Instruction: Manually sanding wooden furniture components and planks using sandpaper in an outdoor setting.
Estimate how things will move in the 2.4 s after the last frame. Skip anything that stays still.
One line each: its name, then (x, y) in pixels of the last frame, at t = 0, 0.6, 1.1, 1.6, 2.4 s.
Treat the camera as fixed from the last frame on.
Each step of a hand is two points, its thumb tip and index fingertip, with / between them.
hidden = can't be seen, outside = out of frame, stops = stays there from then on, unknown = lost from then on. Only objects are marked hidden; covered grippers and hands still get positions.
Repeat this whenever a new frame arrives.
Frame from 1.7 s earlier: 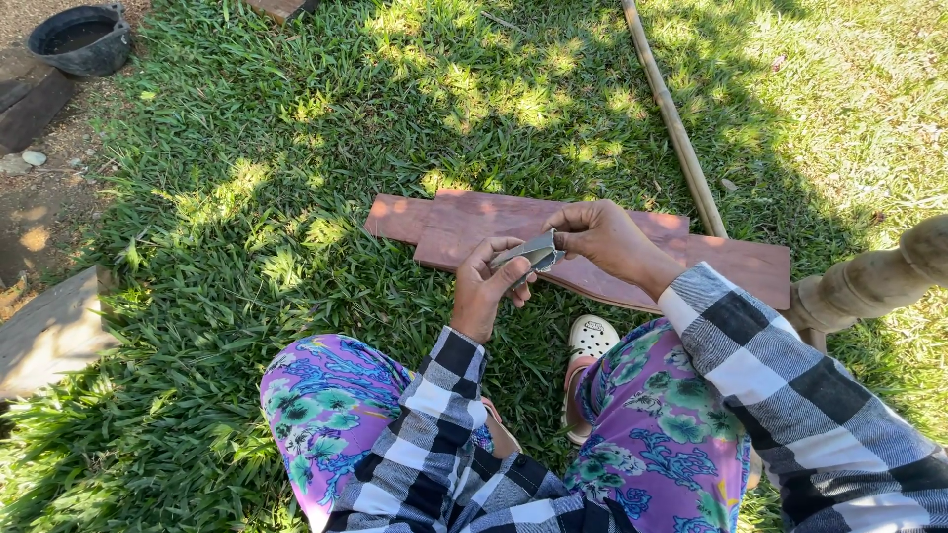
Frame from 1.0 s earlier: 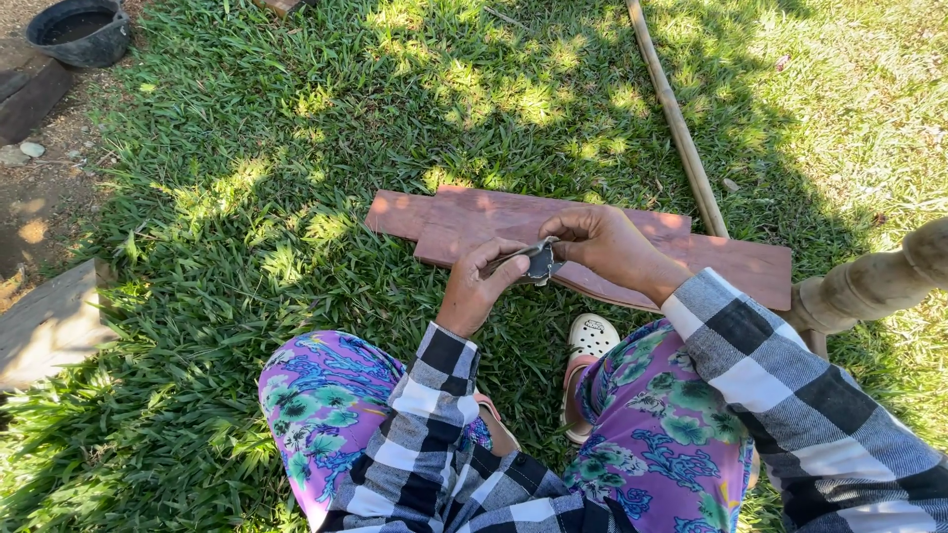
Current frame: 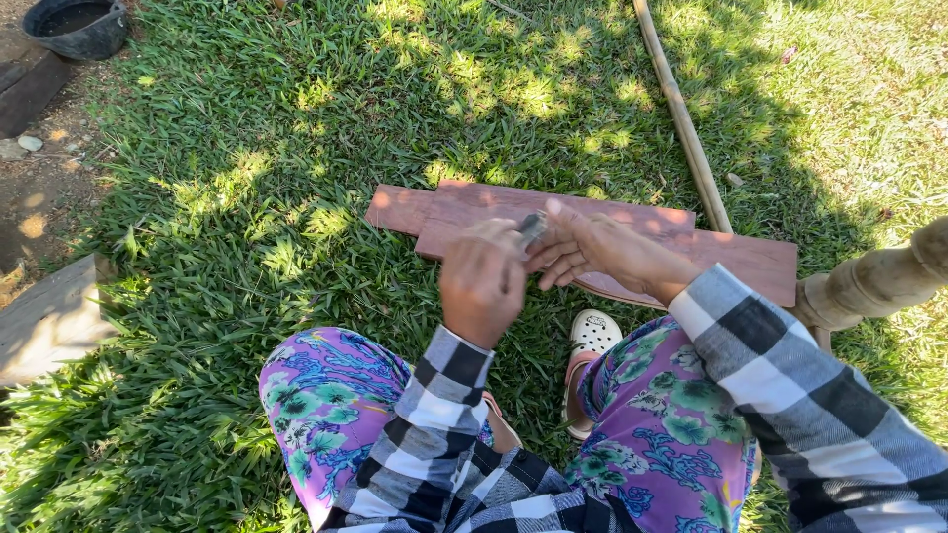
folded gray sandpaper: (530, 230) (536, 255) (533, 255) (525, 254) (578, 241)
left hand: (507, 249)/(506, 237) (521, 252)/(515, 240) (525, 256)/(511, 247) (523, 261)/(506, 262) (558, 250)/(560, 241)
right hand: (552, 216)/(535, 249) (549, 254)/(529, 255) (542, 277)/(523, 262) (541, 253)/(527, 254) (621, 264)/(607, 191)

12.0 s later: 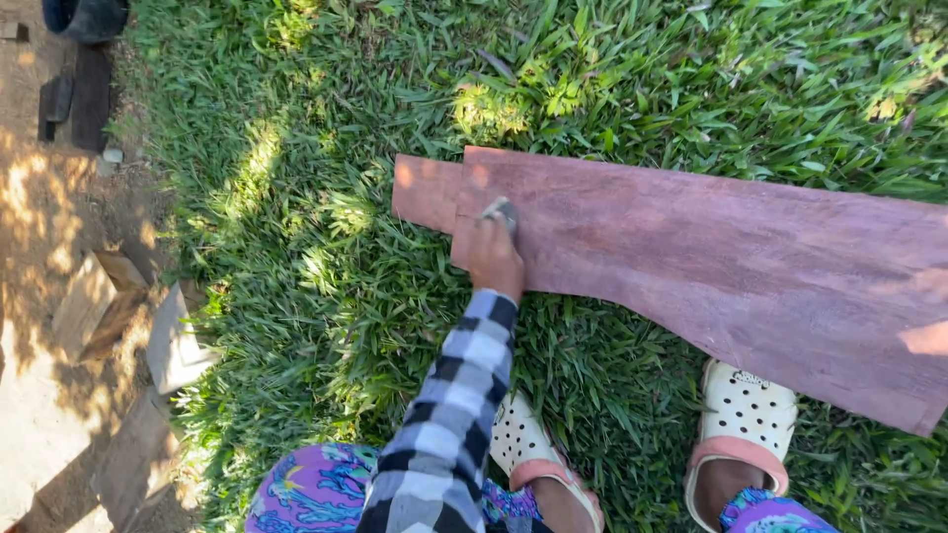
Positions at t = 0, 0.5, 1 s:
folded gray sandpaper: (501, 215) (521, 146) (791, 290)
left hand: (502, 232)/(501, 209) (525, 170)/(531, 149) (777, 312)/(788, 292)

